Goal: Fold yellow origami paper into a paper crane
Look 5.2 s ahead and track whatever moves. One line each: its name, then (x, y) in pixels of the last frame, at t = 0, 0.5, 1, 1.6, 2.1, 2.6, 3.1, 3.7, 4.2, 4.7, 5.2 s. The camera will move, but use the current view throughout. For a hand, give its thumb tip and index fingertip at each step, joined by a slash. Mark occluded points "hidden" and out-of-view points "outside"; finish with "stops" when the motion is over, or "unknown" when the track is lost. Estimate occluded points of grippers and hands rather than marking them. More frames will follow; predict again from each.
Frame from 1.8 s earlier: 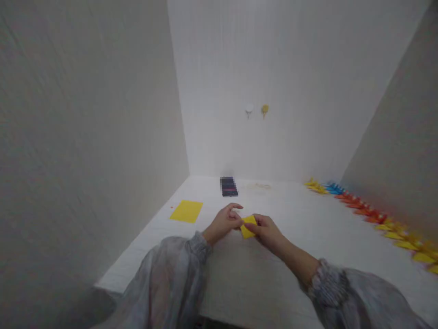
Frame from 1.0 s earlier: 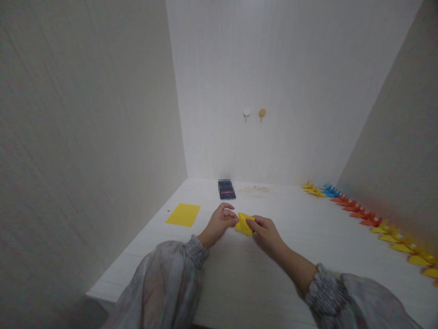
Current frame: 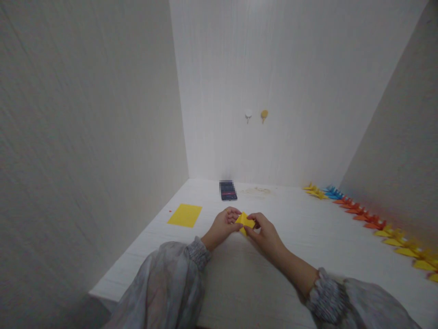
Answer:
folded yellow origami paper: (245, 222) (243, 225) (242, 224) (241, 224) (241, 225) (241, 225) (241, 225) (241, 228) stops
right hand: (248, 226)/(247, 220) (251, 224)/(248, 223) (250, 222)/(251, 226) (249, 225)/(249, 229) (249, 225)/(250, 230) (248, 225)/(250, 231) (248, 225)/(250, 230) (248, 226)/(249, 231) (249, 228)/(245, 223) stops

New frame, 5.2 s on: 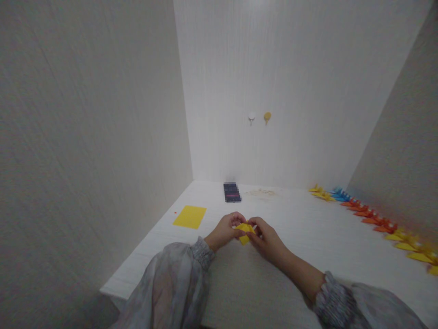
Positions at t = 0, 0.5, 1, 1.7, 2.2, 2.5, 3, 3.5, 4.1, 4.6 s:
folded yellow origami paper: (244, 231) (244, 231) (246, 233) (245, 228) (246, 226) (249, 226) (247, 221) (245, 221) (247, 225) (244, 221)
left hand: (246, 235)/(245, 223) (247, 232)/(247, 223) (250, 234)/(248, 228) (242, 218)/(249, 221) (245, 221)/(249, 219) (249, 229)/(252, 220) (248, 232)/(250, 218) (245, 232)/(248, 216) (244, 234)/(249, 219) (246, 230)/(249, 216)
right hand: (250, 232)/(247, 225) (253, 227)/(249, 227) (250, 229)/(249, 227) (249, 233)/(247, 226) (249, 231)/(244, 234) (248, 231)/(246, 230) (246, 231)/(245, 231) (250, 227)/(250, 229) (249, 232)/(250, 233) (249, 227)/(248, 225)

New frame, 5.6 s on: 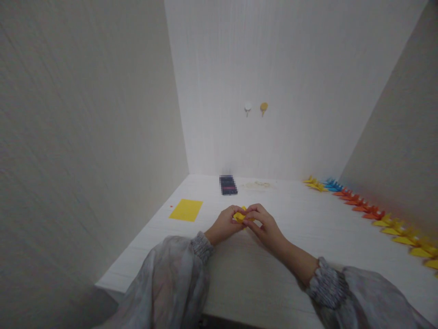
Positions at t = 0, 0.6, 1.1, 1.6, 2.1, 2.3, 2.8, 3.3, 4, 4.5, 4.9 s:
left hand: (247, 224)/(245, 214) (247, 222)/(246, 208) (243, 213)/(242, 204) (244, 214)/(236, 200) (246, 217)/(242, 209) (246, 217)/(242, 210) (242, 207)/(241, 218) (244, 220)/(243, 217) (247, 223)/(245, 208) (248, 219)/(242, 214) (248, 222)/(244, 217)
right hand: (246, 220)/(244, 222) (247, 219)/(248, 221) (249, 215)/(250, 220) (249, 220)/(251, 222) (249, 216)/(252, 215) (250, 217)/(252, 214) (250, 218)/(250, 210) (249, 218)/(251, 209) (248, 218)/(246, 216) (248, 214)/(247, 217) (251, 212)/(248, 215)

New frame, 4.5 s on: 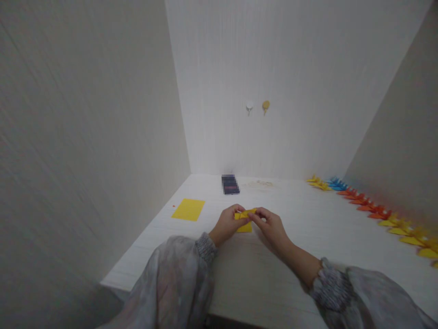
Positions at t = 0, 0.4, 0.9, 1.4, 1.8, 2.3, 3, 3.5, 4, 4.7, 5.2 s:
left hand: (251, 219)/(245, 214) (251, 222)/(246, 217) (251, 224)/(247, 220) (250, 227)/(247, 222) (250, 226)/(246, 222) (250, 225)/(246, 222) (247, 218)/(247, 214) (249, 221)/(247, 213) (248, 218)/(244, 204) stops
right hand: (251, 214)/(250, 217) (253, 212)/(250, 214) (252, 213)/(251, 216) (256, 210)/(254, 215) (254, 212)/(252, 216) (258, 210)/(255, 213) (253, 218)/(249, 219) (252, 219)/(249, 220) (253, 220)/(254, 225) (255, 216)/(257, 222) (255, 215)/(254, 219)

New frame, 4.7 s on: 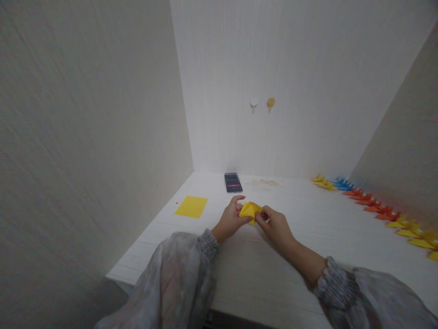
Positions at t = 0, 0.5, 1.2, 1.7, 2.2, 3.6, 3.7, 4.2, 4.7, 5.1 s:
right hand: (257, 214)/(260, 220) (257, 213)/(257, 217) (260, 211)/(259, 211) stops

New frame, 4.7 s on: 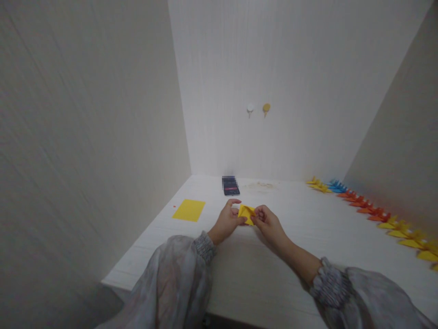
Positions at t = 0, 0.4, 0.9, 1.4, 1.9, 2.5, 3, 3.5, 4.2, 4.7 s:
left hand: (249, 219)/(241, 203) (248, 219)/(240, 204) (249, 218)/(241, 205) (246, 222)/(242, 207) (240, 213)/(235, 200) (246, 214)/(240, 198) (245, 213)/(238, 200) (246, 215)/(238, 201) (251, 221)/(243, 205) (250, 220)/(242, 215)
right hand: (251, 216)/(255, 215) (255, 215)/(255, 213) (252, 216)/(253, 217) (254, 213)/(254, 225) (250, 220)/(252, 232) (252, 219)/(246, 212) (256, 217)/(249, 211) (254, 222)/(245, 217) (254, 218)/(255, 215) (255, 218)/(256, 221)

